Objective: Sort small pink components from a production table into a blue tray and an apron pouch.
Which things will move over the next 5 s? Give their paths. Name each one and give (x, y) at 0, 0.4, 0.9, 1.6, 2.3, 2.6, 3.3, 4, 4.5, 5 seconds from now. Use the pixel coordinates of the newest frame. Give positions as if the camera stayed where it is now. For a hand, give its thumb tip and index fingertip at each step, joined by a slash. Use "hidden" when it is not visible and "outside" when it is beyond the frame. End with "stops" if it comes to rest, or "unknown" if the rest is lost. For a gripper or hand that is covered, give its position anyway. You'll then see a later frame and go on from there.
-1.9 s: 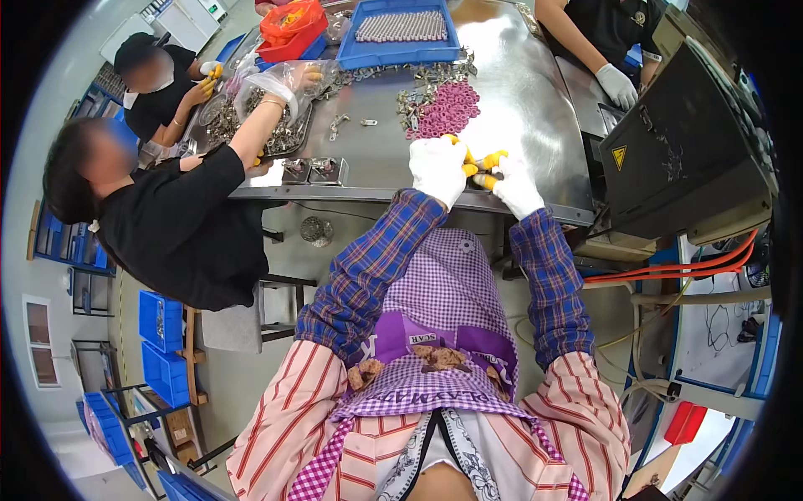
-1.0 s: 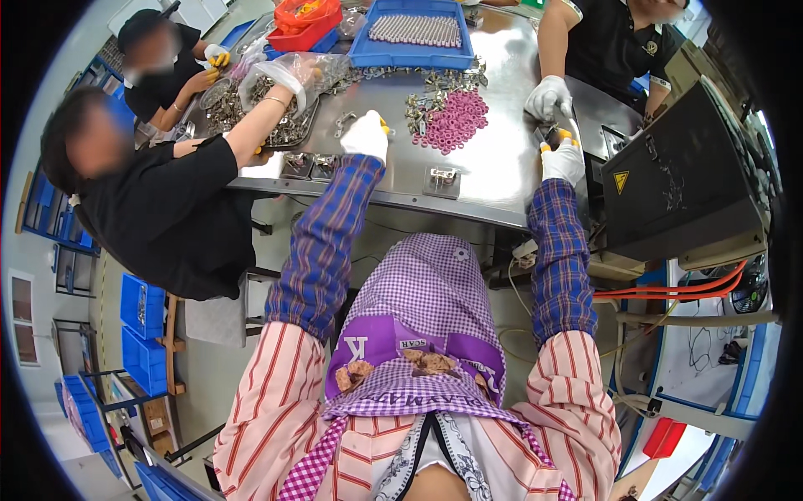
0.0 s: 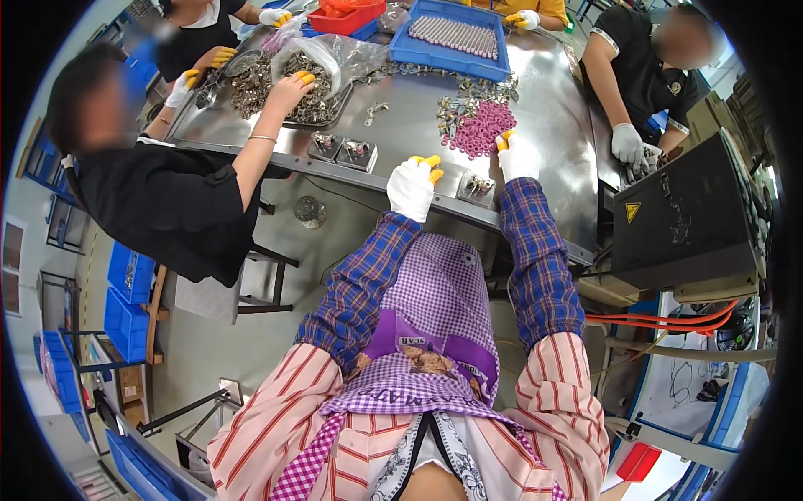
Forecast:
square metal assembly jig: (477, 189) (475, 191) (478, 193) (479, 192) (483, 195) (484, 196) (566, 163) (593, 155) hidden hidden
square metal assembly jig: (356, 154) (356, 154) (356, 154) (356, 154) (356, 154) (356, 154) (356, 154) (356, 154) (356, 154) (479, 190)
square metal assembly jig: (325, 147) (325, 147) (325, 147) (325, 147) (325, 147) (325, 147) (332, 150) (450, 176) stops
left hand: (436, 175)/(430, 167) (458, 198)/(457, 175) (464, 210)/(466, 176) (461, 216)/(454, 196) (472, 179)/(466, 173) (472, 181)/(464, 176) (315, 129)/(304, 130) (375, 124)/(369, 118) (404, 151)/(400, 150) (440, 152)/(439, 150)
right hand: (498, 142)/(502, 138) (488, 189)/(488, 181) (490, 193)/(487, 183) (490, 193)/(490, 183) (483, 195)/(487, 183) (478, 199)/(483, 182) (561, 169)/(577, 169) (546, 162)/(560, 153) (511, 153)/(516, 147) (491, 191)/(491, 180)

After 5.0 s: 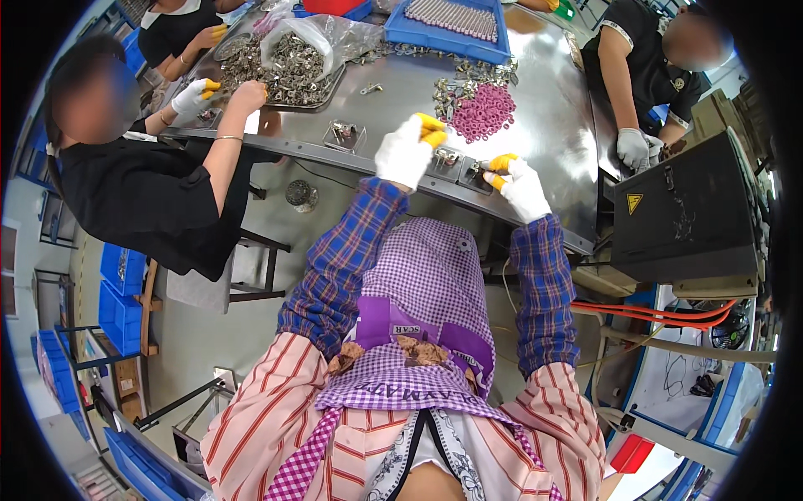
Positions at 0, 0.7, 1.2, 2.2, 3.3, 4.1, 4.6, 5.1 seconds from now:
square metal assembly jig: (478, 175) (480, 181) (516, 171) (575, 155) hidden hidden hidden hidden
square metal assembly jig: (444, 164) (444, 164) (444, 164) (444, 164) (444, 164) (444, 164) (485, 178) (483, 182)
left hand: (436, 135)/(436, 132) (471, 155)/(470, 136) (397, 95)/(394, 98) (407, 125)/(408, 115) (430, 165)/(422, 157) unknown
right hand: (489, 176)/(490, 164) (480, 189)/(488, 171) (571, 156)/(577, 153) (562, 156)/(577, 156) (517, 207)/(529, 189) (517, 155)/(522, 152) (493, 181)/(498, 172) (490, 180)/(494, 168)

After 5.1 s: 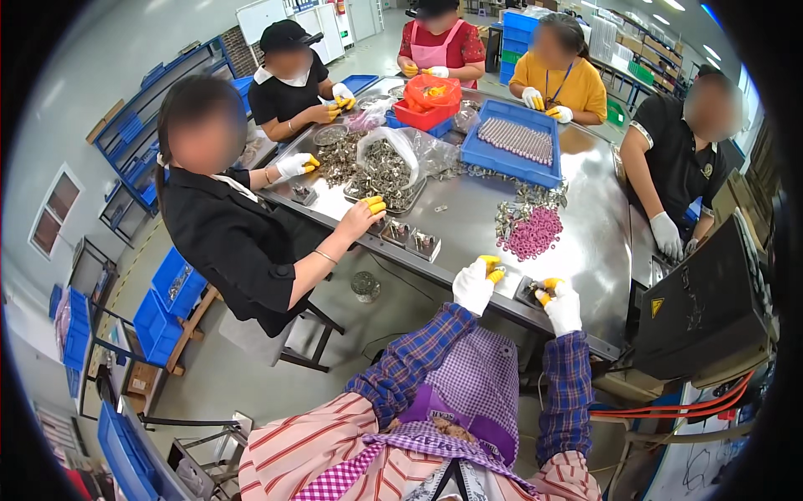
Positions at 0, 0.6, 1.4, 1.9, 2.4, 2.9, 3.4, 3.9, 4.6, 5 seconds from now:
square metal assembly jig: (532, 292) (545, 294) (614, 270) (613, 267) (652, 262) hidden hidden hidden hidden hidden
square metal assembly jig: (423, 245) (423, 245) (423, 245) (492, 275) (548, 299) stops
square metal assembly jig: (395, 232) (395, 232) (395, 232) (464, 262) (519, 286) stops
square metal assembly jig: (375, 224) (375, 224) (409, 234) (442, 251) (489, 274) stops
bunch of small metal terminals: (541, 195) (541, 195) (541, 195) (541, 195) (541, 195) (541, 195) (541, 195) (516, 187) (503, 199) (466, 171)
left hand: (500, 277)/(497, 263) (531, 286)/(528, 279) (382, 213)/(368, 214) (423, 233)/(413, 229) (461, 215)/(448, 196) (493, 173)/(496, 154) (489, 163)/(490, 157) (494, 153)/(494, 149) (499, 162)/(500, 158) (501, 172)/(500, 166)
right hand: (540, 293)/(546, 283) (535, 303)/(543, 286) (605, 275)/(618, 272) (606, 273)/(620, 273) (591, 239)/(610, 232) (567, 194)/(571, 182) (559, 198)/(561, 188) (526, 207)/(526, 195) (478, 209)/(482, 203) (519, 175)/(526, 169)

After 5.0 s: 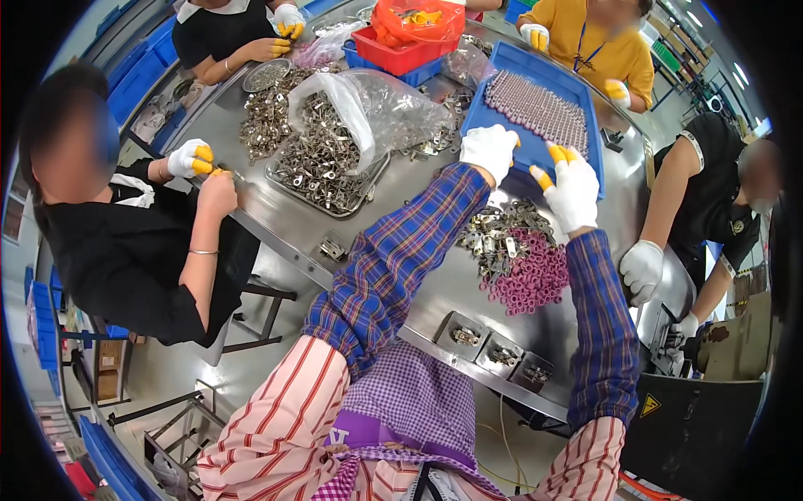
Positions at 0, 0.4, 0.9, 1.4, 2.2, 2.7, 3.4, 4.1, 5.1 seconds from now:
blue tray with rows of pink components: (536, 120) (545, 127) (550, 130) (535, 117) stops
clear plastic bag: (373, 111) (357, 105) (348, 109) (353, 103) (357, 101) (351, 105) (349, 105) (353, 104) (338, 108)
bunch of flat metal terminals: (447, 124) (447, 124) (447, 124) (436, 124) (409, 148) (411, 161) (405, 199) (411, 192) (404, 200)
left hand: (504, 153)/(504, 142) (424, 119)/(419, 101) (394, 118)/(387, 118) (349, 111)/(341, 109) (361, 105)/(352, 99) (357, 116)/(347, 108) (355, 124)/(344, 115) (375, 132)/(365, 119) (367, 138)/(357, 124)
right hand: (533, 172)/(544, 162) (554, 185)/(568, 175) (560, 178)/(574, 164) (441, 95)/(442, 85) (414, 98)/(415, 93) (410, 140)/(403, 127) (405, 150)/(403, 140) stops

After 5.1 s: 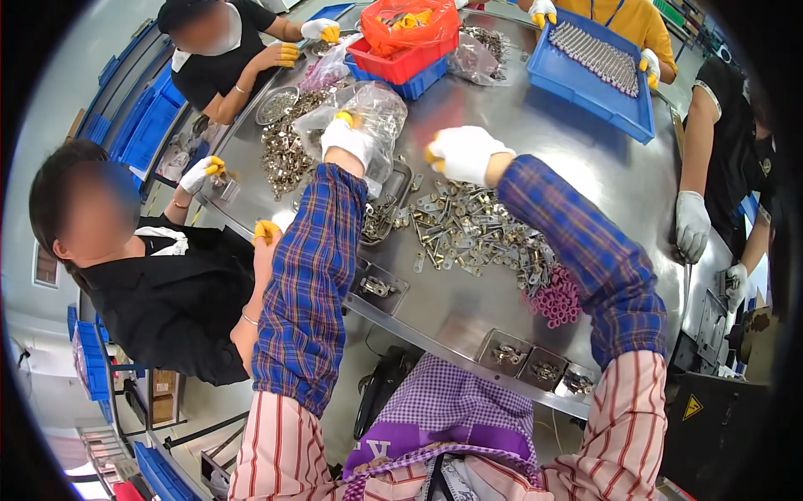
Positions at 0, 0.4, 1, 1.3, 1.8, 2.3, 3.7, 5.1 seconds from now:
clear plastic bag: (358, 123) (375, 122) stops
bunch of flat metal terminals: (442, 215) (440, 206) (448, 235) stops
left hand: (395, 152)/(384, 137) (418, 126)/(405, 111) (487, 156)/(479, 116) outside outside outside (480, 266)/(466, 257) (592, 346)/(590, 332)
right hand: (439, 158)/(435, 155) (453, 184)/(445, 177) (524, 184)/(518, 166) (634, 267)/(633, 251) (601, 310)/(607, 291) (615, 345)/(622, 338) (612, 365)/(619, 359) (587, 365)/(598, 348)

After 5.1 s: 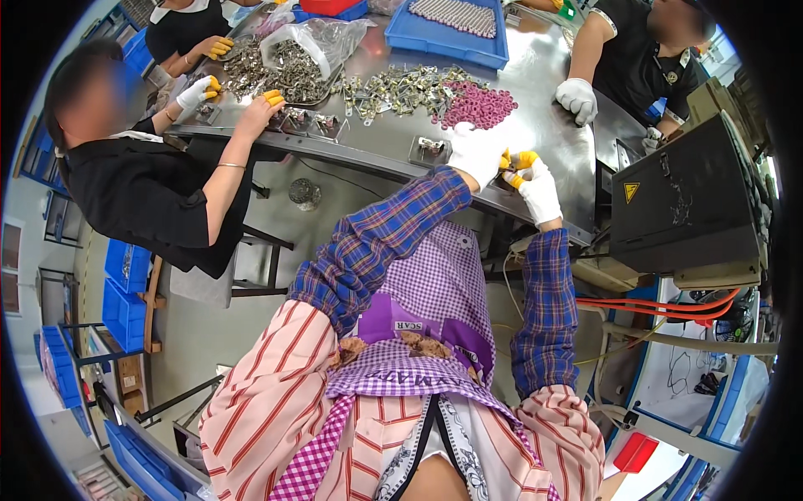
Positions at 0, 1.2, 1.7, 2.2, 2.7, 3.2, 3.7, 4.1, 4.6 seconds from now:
square metal assembly jig: (511, 177) (570, 144) (583, 139) hidden hidden hidden hidden hidden hidden
square metal assembly jig: (297, 120) (297, 120) (297, 120) (352, 140) (372, 141) stops
square metal assembly jig: (275, 119) (275, 119) (275, 119) (321, 131) (340, 133) stops
left hand: (503, 154)/(498, 146) (372, 108)/(367, 101) (291, 98)/(287, 95) (299, 119)/(294, 120) (318, 118)/(311, 115) (427, 126)/(427, 117) (462, 175)/(459, 160) (476, 148)/(471, 145) (479, 150)/(474, 146)
right hand: (508, 178)/(513, 165) (563, 152)/(579, 153) (569, 140)/(590, 143) (490, 105)/(496, 91) (519, 153)/(522, 143) (515, 164)/(516, 156) (489, 171)/(491, 162) (484, 174)/(488, 163) (484, 175)/(488, 164)

